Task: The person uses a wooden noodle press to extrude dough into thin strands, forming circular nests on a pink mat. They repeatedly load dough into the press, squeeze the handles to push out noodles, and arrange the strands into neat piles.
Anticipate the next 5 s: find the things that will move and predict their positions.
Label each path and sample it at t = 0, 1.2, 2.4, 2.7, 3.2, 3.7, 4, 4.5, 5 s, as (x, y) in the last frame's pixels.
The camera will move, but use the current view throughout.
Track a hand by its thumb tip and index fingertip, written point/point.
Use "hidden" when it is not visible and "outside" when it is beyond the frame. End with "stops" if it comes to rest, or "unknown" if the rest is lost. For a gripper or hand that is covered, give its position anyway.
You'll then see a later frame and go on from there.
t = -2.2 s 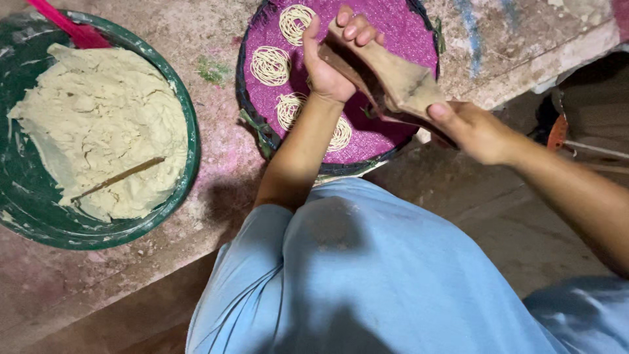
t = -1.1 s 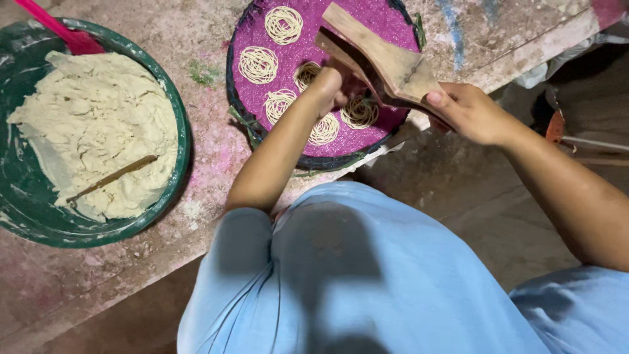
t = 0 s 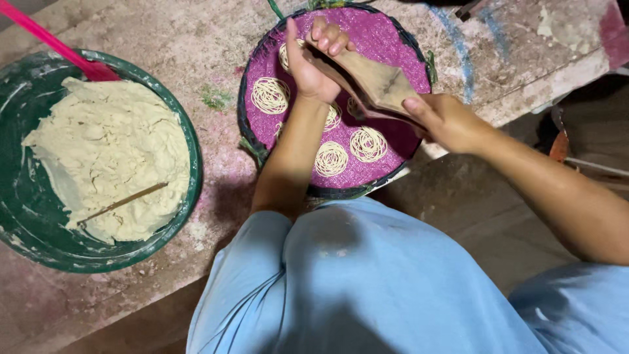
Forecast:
wooden noodle press: (374, 87) (390, 45) (329, 35) (346, 19) (356, 12) (365, 39) (332, 303) outside (3, 271)
left hand: (291, 20)/(316, 42) (337, 49)/(340, 54) outside/(264, 5) outside (313, 15)/(325, 19) (334, 74)/(343, 25) (360, 279)/(368, 253) outside/(142, 331) (42, 262)/(59, 247)
right hand: (409, 97)/(414, 118) (424, 68)/(425, 83) (362, 38)/(374, 52) (380, 23)/(399, 41) (395, 20)/(407, 45) (408, 90)/(429, 81) (405, 304)/(407, 233) (305, 316)/(314, 291) (66, 224)/(38, 209)

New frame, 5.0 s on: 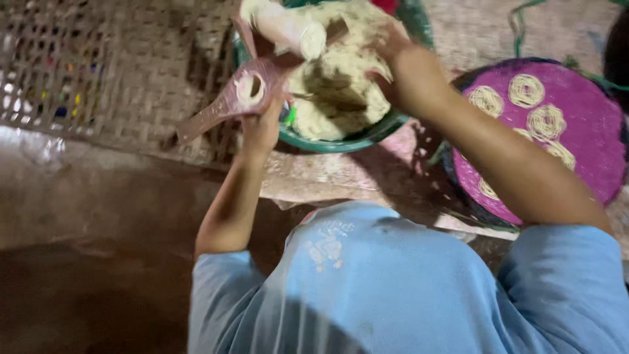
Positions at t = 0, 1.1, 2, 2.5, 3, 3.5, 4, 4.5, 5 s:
wooden noodle press: (255, 79) (224, 71) (308, 73) (301, 58) (298, 46) (322, 90) (312, 81) (270, 48) (435, 108)
flat wooden stick: hidden hidden (365, 73) (341, 54) (350, 83) (349, 103) (334, 90) (322, 81) (339, 72)
left hand: (285, 93)/(292, 93) (249, 75)/(238, 64) (321, 94)/(303, 45) (316, 69)/(303, 37) (318, 55)/(298, 12) (331, 115)/(326, 58) (317, 103)/(316, 53) (280, 46)/(271, 21) (385, 140)/(401, 133)
right hand: (374, 74)/(376, 49) (307, 53)/(307, 52) (373, 74)/(369, 70) (369, 90)/(356, 61) (366, 104)/(364, 84) (364, 111)/(357, 103) (349, 100)/(338, 86) (339, 104)/(335, 84) (532, 64)/(527, 3)

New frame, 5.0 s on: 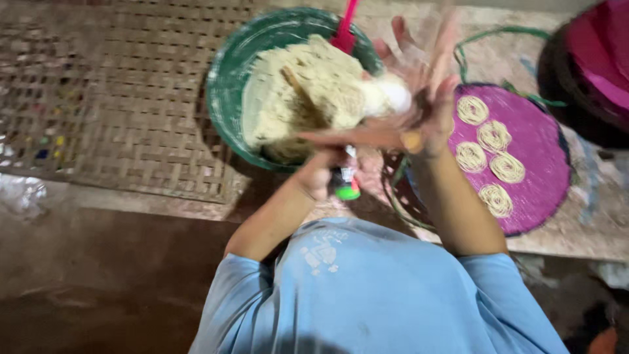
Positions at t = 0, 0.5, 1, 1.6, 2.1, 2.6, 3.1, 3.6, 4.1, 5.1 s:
wooden noodle press: (378, 123) (492, 198) (591, 175) outside (550, 182) (550, 174) (584, 173) (529, 174) (510, 165) (510, 157)
round basket tray with pink liner: (496, 159) (496, 159) (492, 155) (488, 148) (543, 130) (543, 130) (494, 146) (485, 151) stops
left hand: (342, 155)/(357, 149) (478, 203)/(484, 179) (459, 166)/(441, 122) (431, 98)/(441, 80) (511, 95)/(552, 105) (476, 104)/(498, 103) (411, 152)/(404, 150) (448, 127)/(475, 111) (452, 107)/(469, 108) unknown
right hand: (441, 80)/(433, 35) (536, 221)/(587, 202) (586, 250)/(565, 192) (621, 235)/(617, 197) (593, 214)/(523, 221) (596, 198)/(544, 211) outside/(548, 204) (581, 203)/(515, 214) (542, 189)/(524, 218) (548, 178)/(538, 206)

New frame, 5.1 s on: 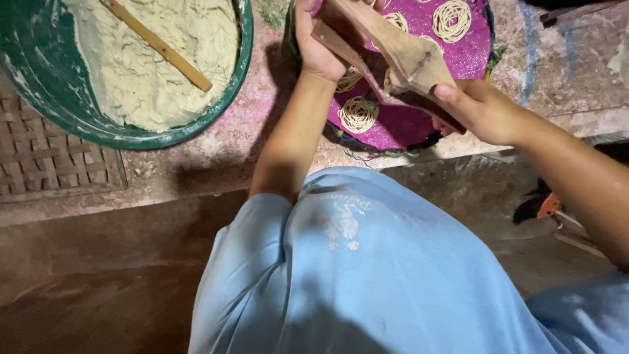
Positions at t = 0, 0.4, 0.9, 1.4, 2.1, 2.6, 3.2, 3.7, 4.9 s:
wooden noodle press: (403, 67) (400, 66) (448, 78) (435, 90) (457, 94) (467, 87) (483, 91) (487, 71) (548, 31)
right hand: (442, 89)/(442, 122) (438, 95)/(431, 117) (486, 112)/(453, 134) (474, 121)/(469, 151) (495, 118)/(493, 153) (507, 117)/(497, 140) (543, 112)/(501, 148) (534, 87)/(521, 120) (587, 61)/(564, 92)

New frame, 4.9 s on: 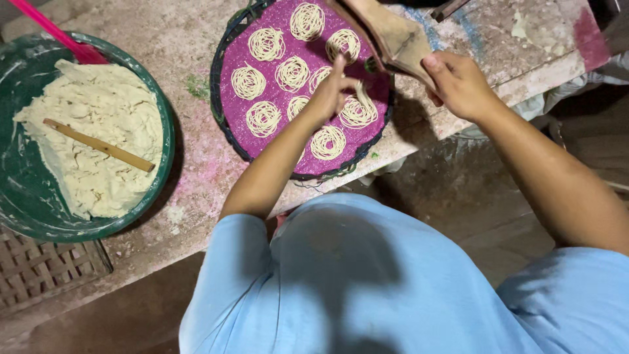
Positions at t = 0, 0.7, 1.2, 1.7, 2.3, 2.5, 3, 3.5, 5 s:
wooden noodle press: (395, 41) (376, 38) (369, 34) (391, 20) outside (472, 30) (438, 58) (436, 66) (420, 72)
dark pink round mesh mat: hidden hidden hidden hidden hidden hidden outside outside (301, 82)
left hand: (341, 61)/(340, 53) outside/(314, 7) outside/(312, 3) outside (361, 55)/(370, 5) (314, 43)/outside (230, 139)/(210, 115) (229, 163)/(211, 145) (162, 203)/(170, 194)
right hand: (427, 58)/(430, 85) (406, 44)/(416, 50) (401, 35)/(411, 51) (425, 23)/(433, 42) (474, 23)/(461, 48) (489, 62)/(481, 77) (451, 42)/(473, 19) outside (430, 86)/(451, 70)

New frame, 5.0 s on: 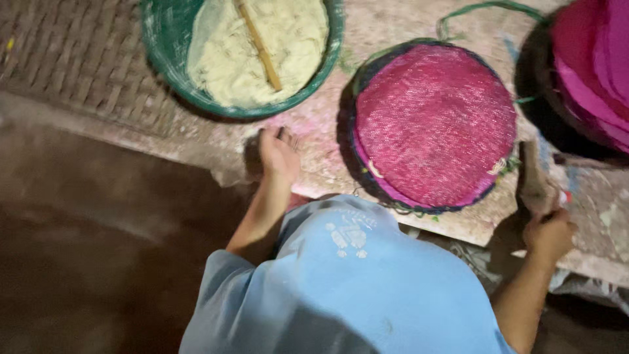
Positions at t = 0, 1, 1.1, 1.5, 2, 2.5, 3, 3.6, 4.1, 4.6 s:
wooden noodle press: (538, 189) (171, 179) (145, 180) (69, 68) (136, 16) (138, 31) (126, 26) (155, 20) (206, 61) (193, 48)
flat wooden stick: (258, 43) (258, 43) (258, 43) (258, 43) (248, 21) (249, 5) (251, 14) (254, 27) (223, 69) (212, 58)
left hand: (272, 123)/(279, 121) (198, 161)/(221, 149) (173, 162)/(199, 153) (103, 94)/(130, 91) (155, 30)/(160, 27) (159, 38)/(148, 23) (148, 33)/(133, 16) (171, 29)/outside (213, 84)/(216, 54) (205, 66)/(207, 32)
right hand: (537, 205)/(564, 206) (204, 167)/(191, 125) (193, 176)/(206, 143) (218, 80)/(227, 62) (238, 43)/(253, 43) outside (205, 15)/(215, 18) (224, 25)/(218, 18) (213, 61)/(201, 48) (201, 51)/(195, 40)

